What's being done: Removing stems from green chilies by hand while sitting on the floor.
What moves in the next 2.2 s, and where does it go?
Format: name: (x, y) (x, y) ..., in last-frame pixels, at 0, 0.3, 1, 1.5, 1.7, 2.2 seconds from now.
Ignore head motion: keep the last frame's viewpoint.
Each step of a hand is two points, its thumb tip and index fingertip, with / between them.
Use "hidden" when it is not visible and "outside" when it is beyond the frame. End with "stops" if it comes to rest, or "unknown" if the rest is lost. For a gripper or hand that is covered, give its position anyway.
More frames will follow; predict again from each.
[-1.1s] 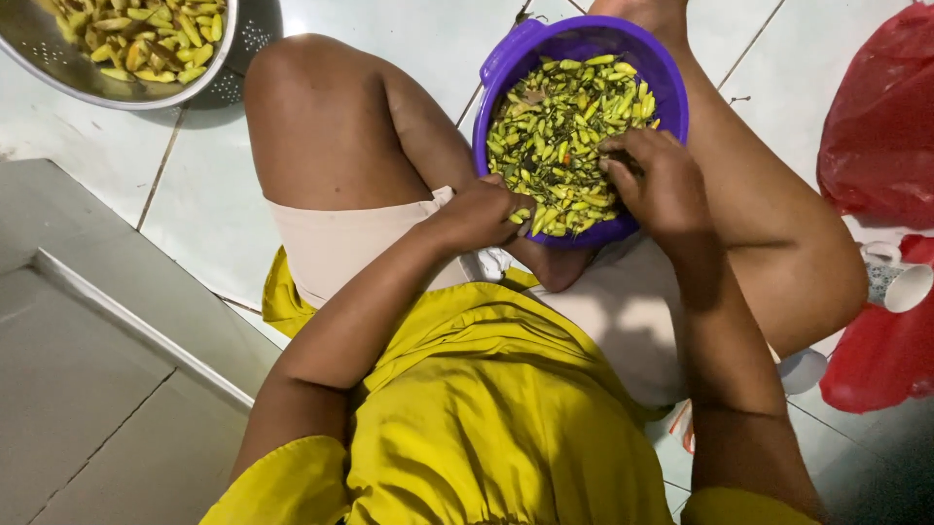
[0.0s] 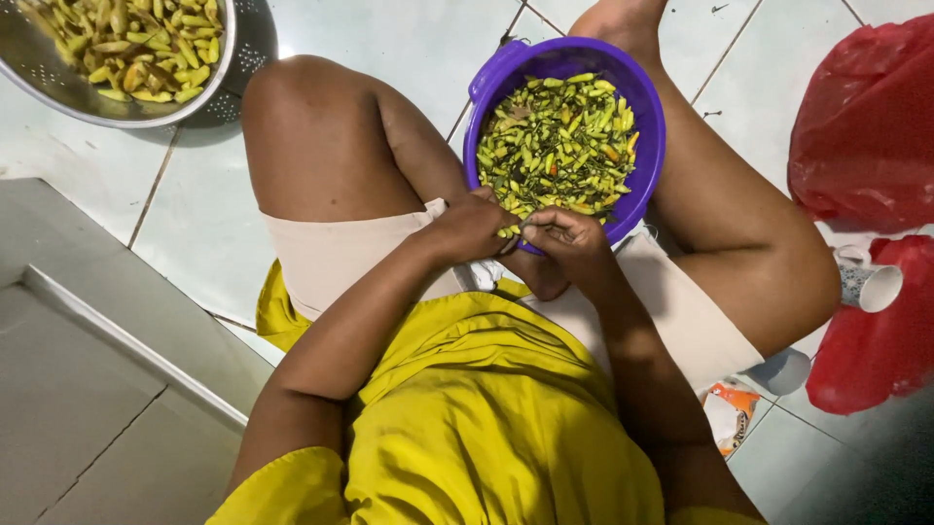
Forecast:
small green chili: (522, 233) (519, 243) (528, 231) (546, 237) (527, 233) (518, 240)
right hand: (525, 236)/(523, 227) (531, 234)/(525, 232) (531, 213)/(536, 211) (529, 221)/(530, 222) (528, 217)/(536, 214) (534, 238)/(526, 230)

